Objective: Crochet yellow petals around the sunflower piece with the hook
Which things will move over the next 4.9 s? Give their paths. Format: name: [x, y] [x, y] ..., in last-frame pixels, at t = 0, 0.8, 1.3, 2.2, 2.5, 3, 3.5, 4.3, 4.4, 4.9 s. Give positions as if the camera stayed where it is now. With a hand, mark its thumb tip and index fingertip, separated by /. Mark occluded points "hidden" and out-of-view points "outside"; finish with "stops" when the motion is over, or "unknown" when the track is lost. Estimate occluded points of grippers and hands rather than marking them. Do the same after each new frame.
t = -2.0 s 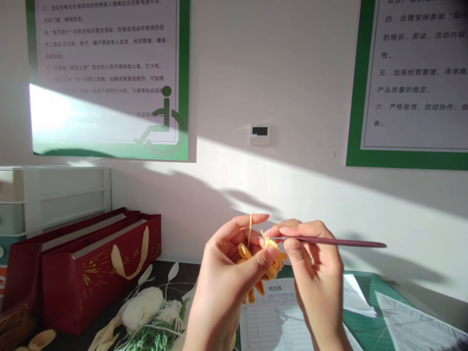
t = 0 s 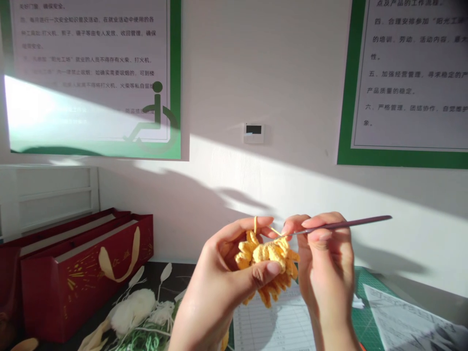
yellow crocheted sunflower: [266, 264] [268, 264] [270, 273] [257, 270] [254, 268] [258, 274] [257, 272] [251, 256] [252, 257] [248, 255]
maroon crochet hook: [335, 225] [378, 263] [327, 283] [352, 271] [336, 284] [320, 242] [318, 254] [324, 232] [316, 228] [299, 227]
left hand: [290, 264]/[270, 223] [291, 265]/[270, 221] [288, 272]/[269, 221] [283, 253]/[257, 217] [281, 249]/[252, 215] [301, 262]/[265, 222] [298, 260]/[259, 216] [270, 235]/[249, 202] [269, 235]/[250, 203] [266, 228]/[250, 204]
right hand: [317, 227]/[310, 230] [321, 250]/[321, 253] [309, 268]/[298, 274] [319, 261]/[310, 266] [292, 258]/[296, 267] [320, 246]/[307, 253] [311, 259]/[307, 259] [305, 230]/[297, 236] [305, 225]/[297, 241] [294, 223]/[289, 232]

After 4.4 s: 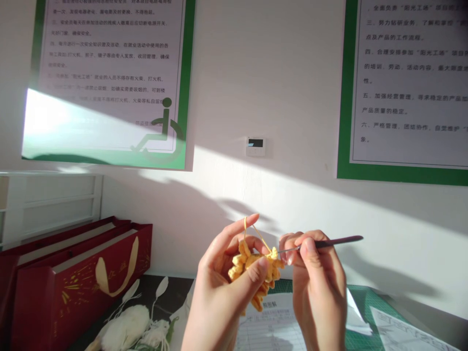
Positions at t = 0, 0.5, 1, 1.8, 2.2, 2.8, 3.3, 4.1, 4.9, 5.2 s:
yellow crocheted sunflower: [256, 272] [252, 270] [254, 272] [248, 270] [263, 288] [256, 278] [256, 280] [260, 288] [257, 289] [257, 294]
maroon crochet hook: [317, 245] [301, 243] [310, 247] [309, 295] [328, 271] [314, 251] [318, 243] [348, 254] [346, 319] [351, 319]
left hand: [273, 251]/[254, 218] [270, 244]/[254, 219] [281, 255]/[256, 220] [273, 251]/[246, 222] [289, 273]/[262, 224] [280, 259]/[265, 233] [288, 269]/[265, 231] [284, 280]/[270, 237] [277, 275]/[267, 234] [279, 281]/[269, 236]
right hand: [307, 242]/[299, 257] [296, 239]/[291, 247] [296, 241]/[292, 258] [278, 264]/[277, 271] [296, 266]/[296, 269] [289, 250]/[283, 254] [294, 245]/[289, 250] [314, 259]/[309, 262] [297, 286]/[292, 286] [309, 303]/[303, 295]

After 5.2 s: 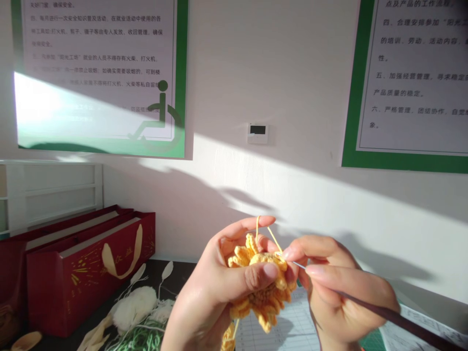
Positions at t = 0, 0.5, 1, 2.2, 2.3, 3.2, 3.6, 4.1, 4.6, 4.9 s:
yellow crocheted sunflower: [261, 279] [258, 274] [254, 257] [261, 265] [263, 267] [261, 259] [267, 252] [271, 257] stops
maroon crochet hook: [362, 304] [326, 308] [331, 285] [329, 297] [347, 268] [311, 233] [326, 229] [337, 227] [349, 233] [358, 237]
left hand: [284, 267]/[273, 222] [281, 258]/[266, 212] [278, 242]/[251, 202] [291, 252]/[263, 214] [290, 254]/[261, 209] [292, 249]/[266, 212] [294, 252]/[271, 216] [290, 256]/[271, 220] [295, 257]/[269, 216] [299, 260]/[270, 217]
right hand: [315, 287]/[310, 280] [286, 263]/[285, 264] [288, 253]/[289, 248] [288, 257]/[290, 259] [293, 249]/[296, 250] [290, 232]/[288, 235] [308, 230]/[303, 232] [314, 229]/[307, 232] [318, 234]/[314, 237] [320, 236]/[315, 236]

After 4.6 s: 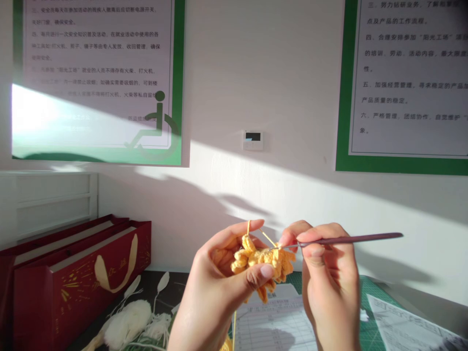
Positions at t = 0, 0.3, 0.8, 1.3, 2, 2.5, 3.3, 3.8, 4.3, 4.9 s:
yellow crocheted sunflower: [263, 265] [263, 266] [261, 265] [256, 265] [252, 259] [253, 270] [250, 271] [251, 269] [253, 277] [258, 276]
maroon crochet hook: [338, 240] [345, 244] [360, 273] [308, 305] [321, 291] [299, 289] [302, 288] [310, 280] [311, 281] [309, 276]
left hand: [285, 266]/[262, 225] [289, 269]/[263, 225] [286, 262]/[264, 227] [288, 270]/[258, 226] [283, 262]/[251, 215] [257, 236]/[252, 217] [271, 260]/[246, 212] [252, 239]/[247, 212] [258, 236]/[248, 214] [274, 262]/[247, 212]
right hand: [309, 242]/[305, 244] [311, 244]/[306, 244] [301, 258]/[300, 257] [281, 277]/[274, 266] [270, 264]/[275, 255] [278, 251]/[270, 245] [266, 257]/[256, 243] [269, 255]/[263, 251] [268, 257]/[262, 250] [263, 262]/[255, 254]

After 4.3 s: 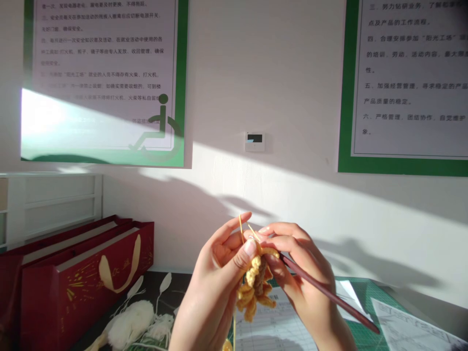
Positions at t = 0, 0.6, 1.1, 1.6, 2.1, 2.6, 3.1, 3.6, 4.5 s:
yellow crocheted sunflower: [256, 278] [261, 277] [263, 269] [259, 274] [259, 274] [261, 253] [253, 250] [244, 253] [247, 254]
maroon crochet hook: [313, 282] [312, 277] [314, 277] [315, 277] [312, 279] [317, 272] [315, 271] [302, 276] [314, 275]
left hand: [260, 236]/[251, 215] [277, 263]/[250, 213] [285, 269]/[249, 209] [285, 272]/[251, 214] [289, 278]/[260, 220] [283, 254]/[250, 204] [266, 248]/[240, 203] [265, 251]/[240, 206] [273, 251]/[238, 203]
right hand: [270, 258]/[264, 250] [265, 262]/[257, 254] [269, 261]/[259, 258] [273, 262]/[270, 258] [276, 271]/[276, 257] [287, 254]/[290, 251] [282, 255]/[283, 252] [269, 264]/[265, 262] [276, 257]/[275, 254]

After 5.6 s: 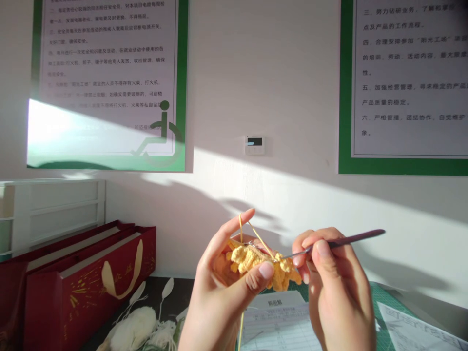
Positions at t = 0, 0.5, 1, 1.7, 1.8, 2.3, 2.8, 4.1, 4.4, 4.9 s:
yellow crocheted sunflower: [260, 265] [255, 265] [256, 268] [260, 283] [263, 286] [262, 288] [257, 262] [267, 267] [267, 266] [263, 268]
maroon crochet hook: [329, 245] [314, 256] [314, 255] [305, 247] [303, 245] [300, 246] [313, 246] [321, 241] [318, 240] [316, 245]
left hand: [277, 257]/[250, 213] [271, 254]/[241, 212] [283, 268]/[248, 214] [286, 291]/[261, 219] [288, 298]/[262, 220] [290, 303]/[273, 240] [288, 266]/[252, 216] [285, 263]/[253, 213] [284, 262]/[252, 216] [280, 257]/[248, 214]
right hand: [316, 242]/[306, 253] [289, 251]/[292, 259] [286, 260]/[285, 262] [300, 250]/[290, 259] [301, 246]/[291, 257] [297, 240]/[289, 250] [291, 246]/[288, 249] [302, 240]/[295, 245] [302, 241]/[295, 244] [291, 245]/[288, 250]

